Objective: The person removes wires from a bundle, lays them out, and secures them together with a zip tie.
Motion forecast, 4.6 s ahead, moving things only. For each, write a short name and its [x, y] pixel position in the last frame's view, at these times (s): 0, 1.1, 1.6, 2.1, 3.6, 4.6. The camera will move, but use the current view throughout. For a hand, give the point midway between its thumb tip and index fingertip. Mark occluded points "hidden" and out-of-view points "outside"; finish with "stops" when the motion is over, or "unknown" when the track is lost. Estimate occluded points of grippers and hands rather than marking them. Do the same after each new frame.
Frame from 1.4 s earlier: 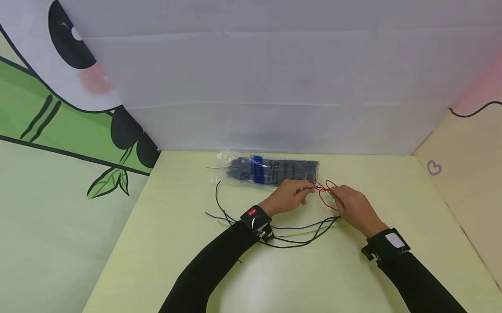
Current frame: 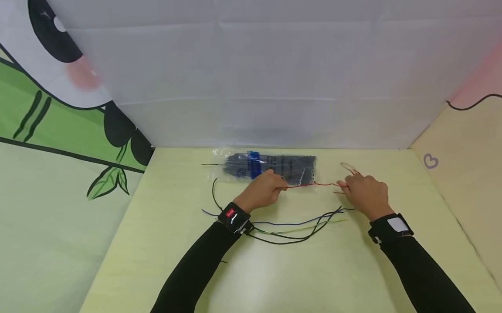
red wire: [318, 183] [302, 183] [279, 195] [286, 209] [286, 218] [276, 217]
red wire: [350, 169] [377, 177] [374, 180] [374, 180] [368, 186] [290, 208]
left hand: [278, 189] [236, 177] [208, 194] [209, 224] [212, 214] [251, 200]
right hand: [339, 189] [339, 188] [327, 206] [342, 203] [365, 196] [297, 212]

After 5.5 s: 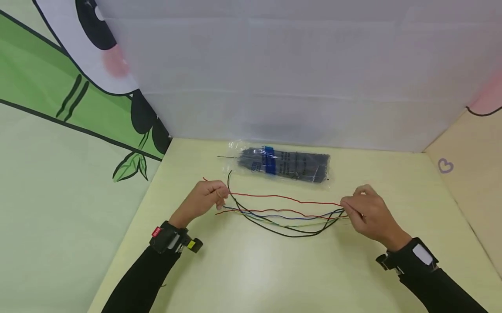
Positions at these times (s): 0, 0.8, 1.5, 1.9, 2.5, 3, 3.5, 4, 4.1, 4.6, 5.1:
red wire: [286, 197] [288, 204] [292, 207] [295, 210] hidden hidden hidden hidden hidden hidden hidden
black zip tie: hidden hidden hidden hidden hidden [325, 178] [327, 182] [328, 182] [327, 181] [330, 184] [341, 190]
left hand: [223, 194] [232, 196] [233, 207] [233, 208] [238, 209] [231, 207] [233, 206] [234, 208] [234, 209] [240, 209] [253, 219]
right hand: [334, 210] [337, 214] [343, 219] [349, 216] [340, 204] [320, 181] [327, 191] [329, 186] [323, 183] [328, 187] [352, 201]

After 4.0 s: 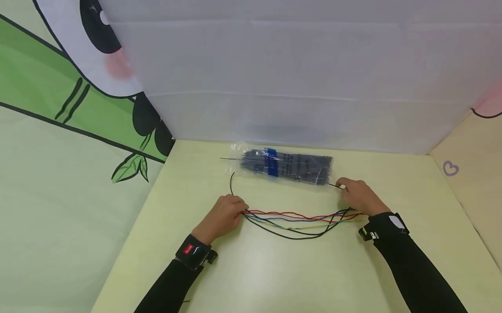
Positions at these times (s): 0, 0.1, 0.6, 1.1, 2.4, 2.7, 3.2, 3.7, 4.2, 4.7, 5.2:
bundle of colored wires: [293, 222] [293, 222] [292, 223] [297, 221] [299, 216] [303, 217] [290, 218] stops
black zip tie: [331, 184] [329, 183] [333, 186] [344, 192] [304, 230] [293, 230] [283, 225] [279, 220] [283, 223] [279, 222] [270, 223]
left hand: [236, 209] [236, 211] [242, 211] [256, 221] [255, 217] [255, 218] [246, 204] [240, 194] [246, 191] [256, 197] [250, 193]
right hand: [332, 188] [326, 185] [331, 189] [355, 203] [325, 239] [312, 242] [304, 240] [296, 239] [291, 247] [280, 230] [272, 217]

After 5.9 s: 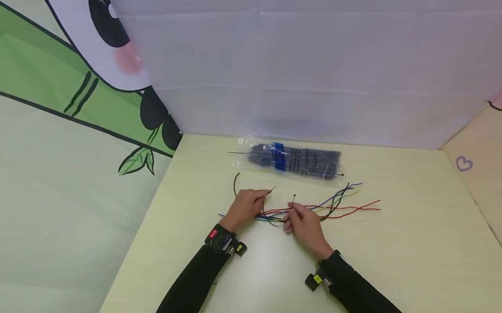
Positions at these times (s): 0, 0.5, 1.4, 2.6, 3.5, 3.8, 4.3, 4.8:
left hand: [261, 194] [263, 197] [261, 202] [262, 201] [261, 203] stops

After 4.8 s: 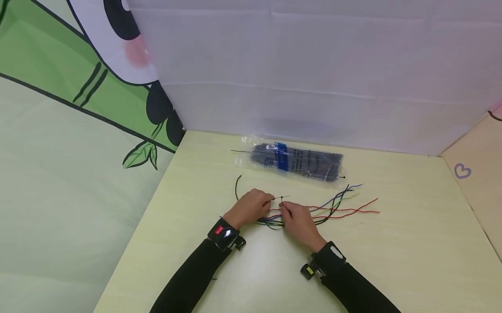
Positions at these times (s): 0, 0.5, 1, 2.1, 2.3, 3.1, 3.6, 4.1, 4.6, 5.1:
bundle of colored wires: [282, 218] [282, 218] [282, 218] [282, 218] [282, 218] [298, 219] [294, 222] [294, 223] [297, 219] [303, 228]
black zip tie: [275, 226] [283, 220] [285, 218] [275, 205] [270, 206] [273, 204] [275, 204] [282, 205] [295, 198] [297, 197]
left hand: [261, 204] [265, 203] [281, 198] [261, 209] [259, 208] [262, 206] [261, 208] [263, 211] [260, 215] [260, 216]
right hand: [272, 207] [283, 198] [283, 199] [304, 191] [302, 198] [314, 217] [290, 202] [300, 199] [324, 185] [327, 182]

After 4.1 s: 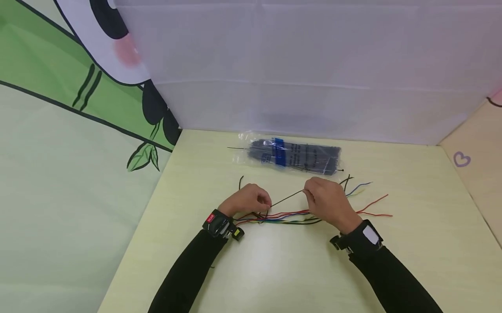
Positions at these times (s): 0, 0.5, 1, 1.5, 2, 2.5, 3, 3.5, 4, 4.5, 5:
bundle of colored wires: [292, 217] [295, 213] [301, 222] [301, 223] [300, 222] [297, 218] [298, 214] [299, 207] [300, 204] stops
black zip tie: [281, 201] [294, 194] [296, 192] [296, 194] [292, 190] [272, 169] [262, 170] [261, 155] stops
left hand: [262, 208] [258, 212] [259, 213] [259, 214] [254, 214] [257, 209] [260, 211] [256, 200] stops
right hand: [299, 194] [323, 179] [325, 176] [324, 180] [318, 182] [314, 220] [318, 216] [325, 215] [328, 212] [332, 213] [335, 209]

